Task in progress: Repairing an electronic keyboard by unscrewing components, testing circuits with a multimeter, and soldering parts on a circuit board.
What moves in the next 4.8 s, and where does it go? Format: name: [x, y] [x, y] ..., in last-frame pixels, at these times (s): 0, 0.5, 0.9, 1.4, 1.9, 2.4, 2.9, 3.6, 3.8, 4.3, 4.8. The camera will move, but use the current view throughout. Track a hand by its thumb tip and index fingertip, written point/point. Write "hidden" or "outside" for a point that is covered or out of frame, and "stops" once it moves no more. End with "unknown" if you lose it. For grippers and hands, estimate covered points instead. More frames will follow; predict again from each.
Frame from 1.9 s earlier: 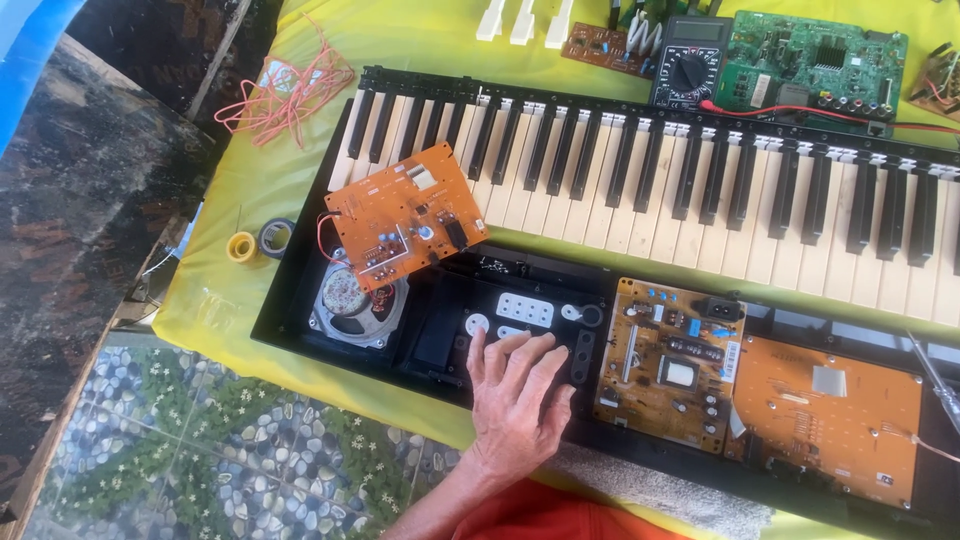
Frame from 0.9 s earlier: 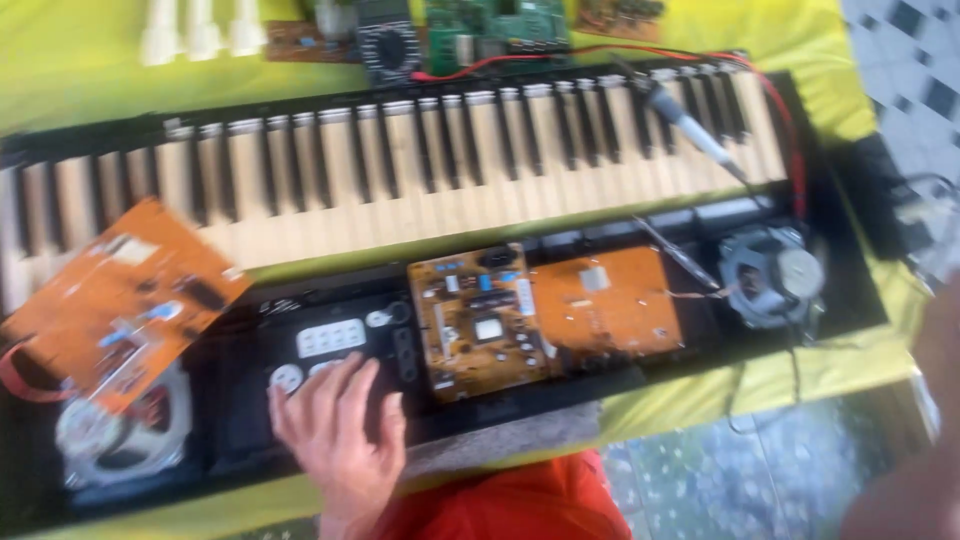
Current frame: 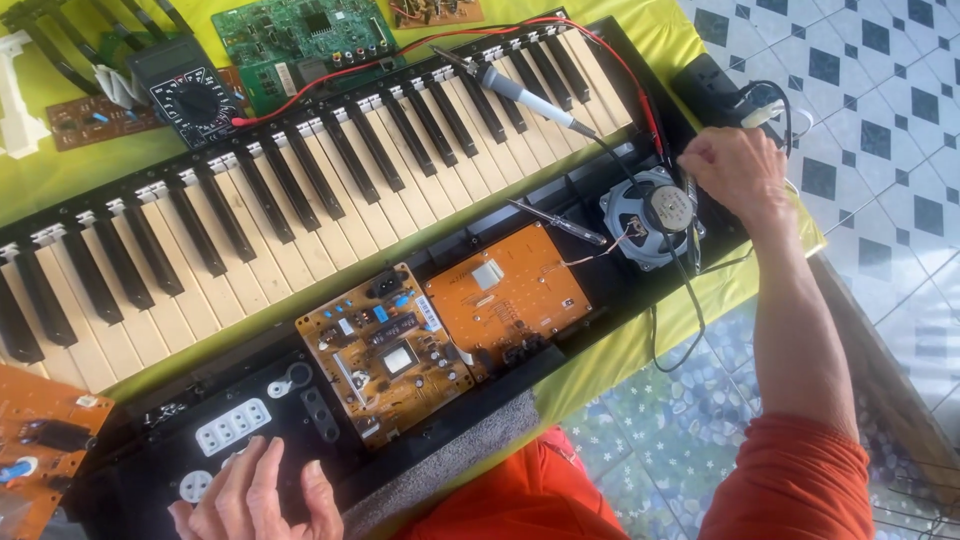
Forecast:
small paintbrush with dark handle: [691, 207] [691, 207] [691, 211] [711, 198] [601, 146] [230, 283] [98, 118] [338, 87] [531, 120] [556, 154] [699, 103]
left hand: [309, 460]/[277, 443] [306, 465]/[282, 449] [307, 466]/[287, 451] [309, 467]/[290, 448] [294, 472]/[278, 486] [288, 462]/[232, 452] [289, 457]/[216, 453] [295, 454]/[234, 443] [303, 447]/[255, 432] unknown
right hand: [686, 155]/[692, 161] [696, 184]/[724, 200] [703, 207]/[711, 232] [707, 198]/[718, 215] [609, 181]/[609, 154] [254, 259]/[260, 253] [97, 95]/[106, 96] [360, 71]/[367, 60] [565, 109]/[564, 102] [567, 127]/[582, 127] [721, 99]/[741, 122]

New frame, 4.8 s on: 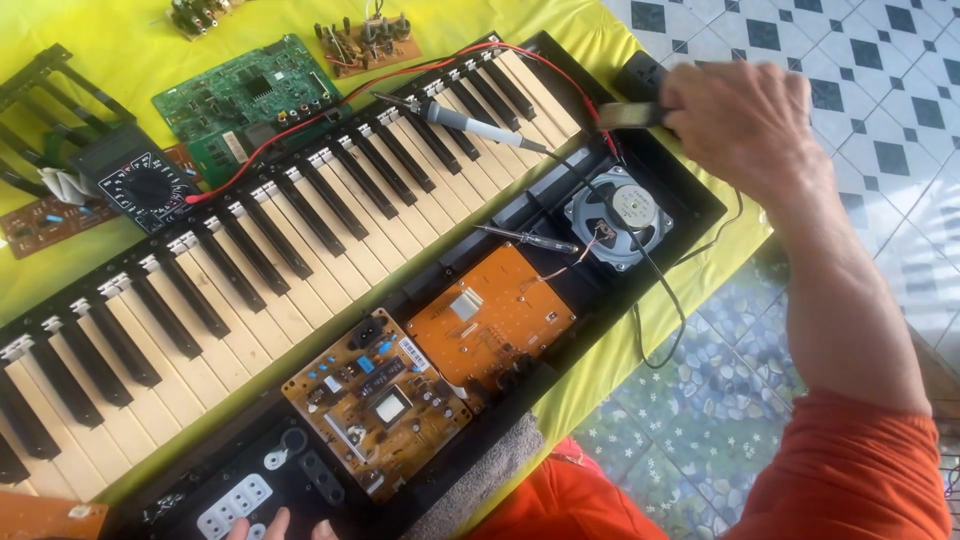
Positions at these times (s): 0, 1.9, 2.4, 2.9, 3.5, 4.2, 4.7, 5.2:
orange circuit board with white L-shaped bracket and blue knob: [45, 519] [45, 519] [45, 519] [45, 519] [45, 519] outside outside outside
left hand: [322, 491]/[287, 481] [307, 532]/[281, 522] [312, 527]/[286, 522] outside outside outside outside outside

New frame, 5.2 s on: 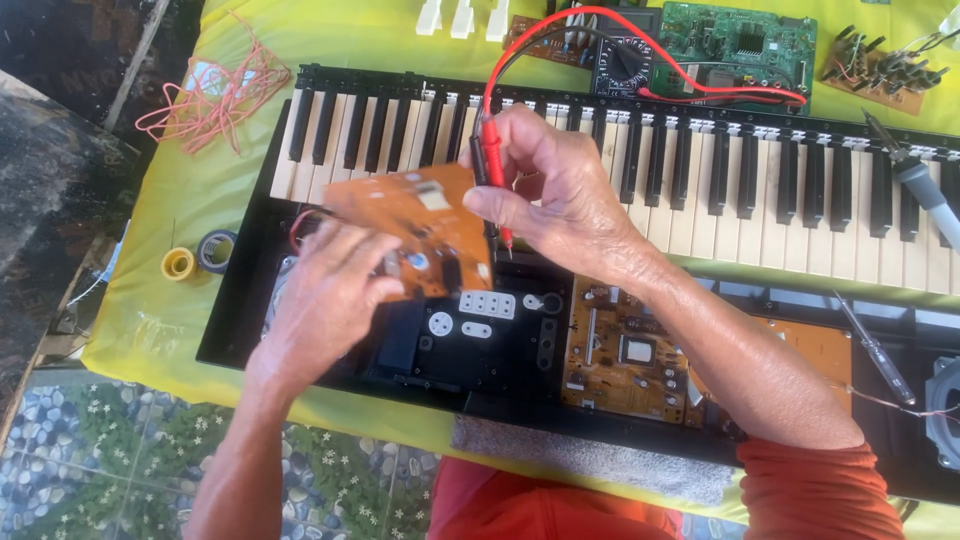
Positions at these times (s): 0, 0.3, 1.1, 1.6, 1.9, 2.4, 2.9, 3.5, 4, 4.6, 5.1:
orange circuit board with white L-shaped bracket and blue knob: [408, 233] [486, 300] [494, 326] stops
red multimeter probe with lead: [497, 177] [505, 184] [436, 216] [396, 237] [377, 250] [393, 256] [418, 241] [422, 283] [434, 260] [443, 263] [439, 268]
black multimeter probe with lead: [483, 180] [491, 187] [421, 218] [383, 241] [363, 252] [308, 274] [300, 272] [310, 265] [311, 288] [313, 294] [316, 295]
left hand: [405, 282]/[400, 244] [478, 353]/[479, 310] [492, 369]/[490, 333] [388, 313]/[382, 296] [383, 277]/[383, 261] [319, 279]/[316, 269] [310, 279]/[307, 269] [317, 273]/[314, 264] [323, 289]/[317, 280] [327, 297]/[317, 293] [320, 297]/[318, 286]
right hand: [467, 192]/[478, 171] [475, 205]/[486, 182] [406, 234]/[416, 216] [372, 263]/[390, 247] [359, 275]/[371, 258] [391, 267]/[390, 254] [422, 244]/[413, 246] [408, 297]/[405, 287] [424, 270]/[425, 264] stops

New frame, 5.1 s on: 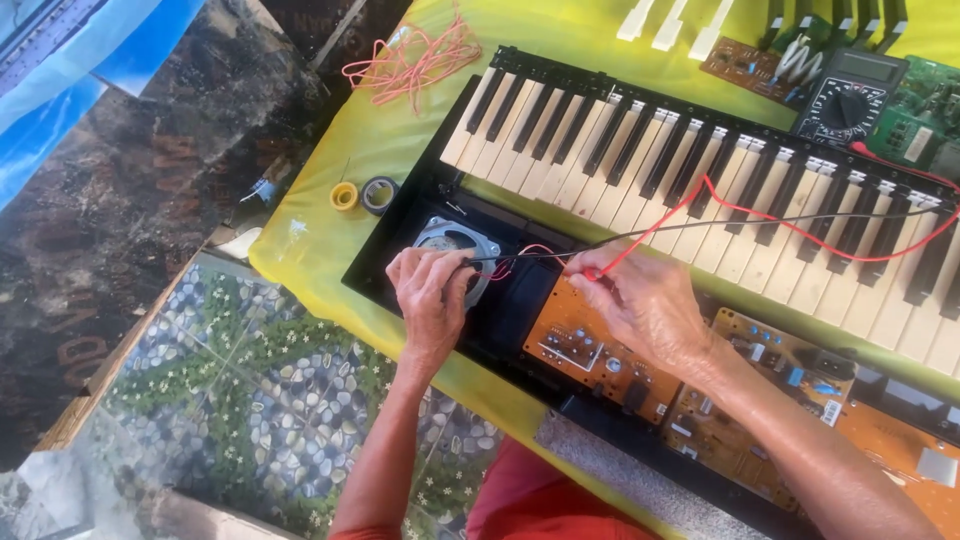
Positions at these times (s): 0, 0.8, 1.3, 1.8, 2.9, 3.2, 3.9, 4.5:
red multimeter probe with lead: [590, 273] [581, 290] [581, 294] [581, 288] [587, 275] [588, 276] [592, 274] [591, 284]
right hand: [575, 276]/[576, 270] [575, 289]/[570, 285] [577, 296]/[575, 290] [577, 291]/[574, 284] [583, 278]/[581, 270] [581, 281]/[580, 274] [588, 280]/[586, 276] [587, 287]/[586, 283]

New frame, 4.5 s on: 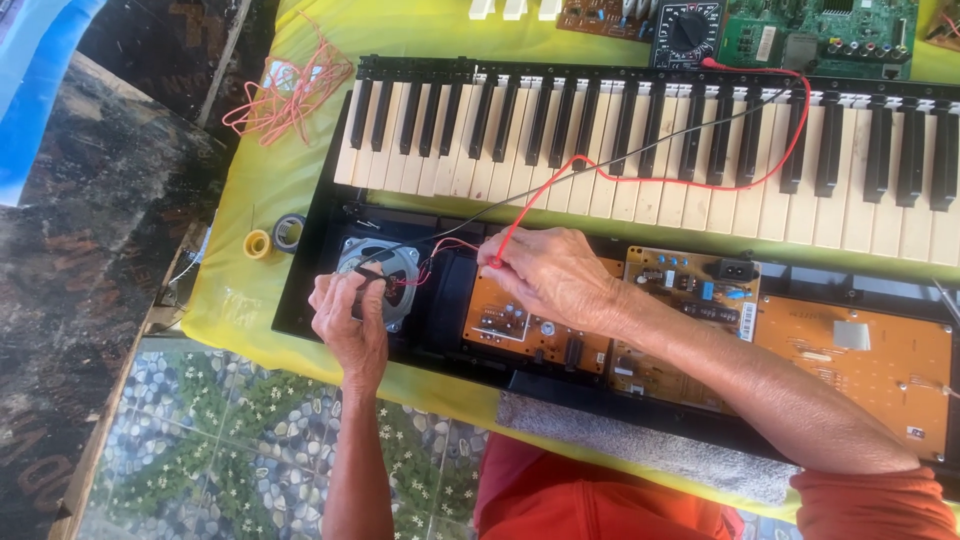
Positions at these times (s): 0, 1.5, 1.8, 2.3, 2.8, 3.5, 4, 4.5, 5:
red multimeter probe with lead: [492, 262] [624, 269] [623, 268] [620, 267] [622, 267] [618, 269] [471, 282] [407, 269] [403, 274]
right hand: [488, 267]/[488, 263] [620, 277]/[614, 268] [620, 272]/[617, 266] [619, 275]/[618, 266] [620, 275]/[619, 266] [615, 275]/[614, 265] [469, 292]/[455, 284] [395, 278]/[392, 273] [388, 279]/[395, 276]

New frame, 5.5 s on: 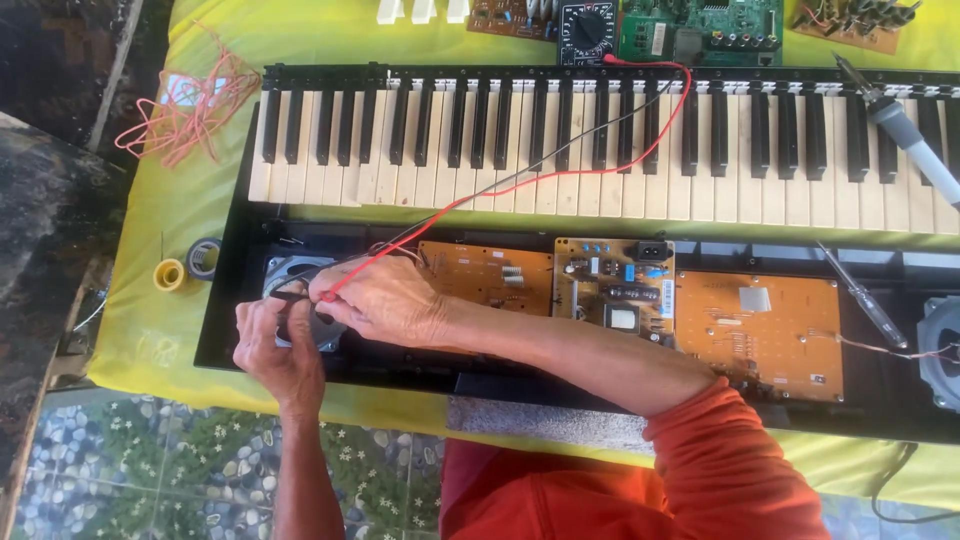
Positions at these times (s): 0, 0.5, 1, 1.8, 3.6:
left hand: [300, 300]/[293, 295] [300, 300]/[292, 298] [300, 297]/[292, 296] [297, 298]/[295, 296] [462, 143]/[459, 121]

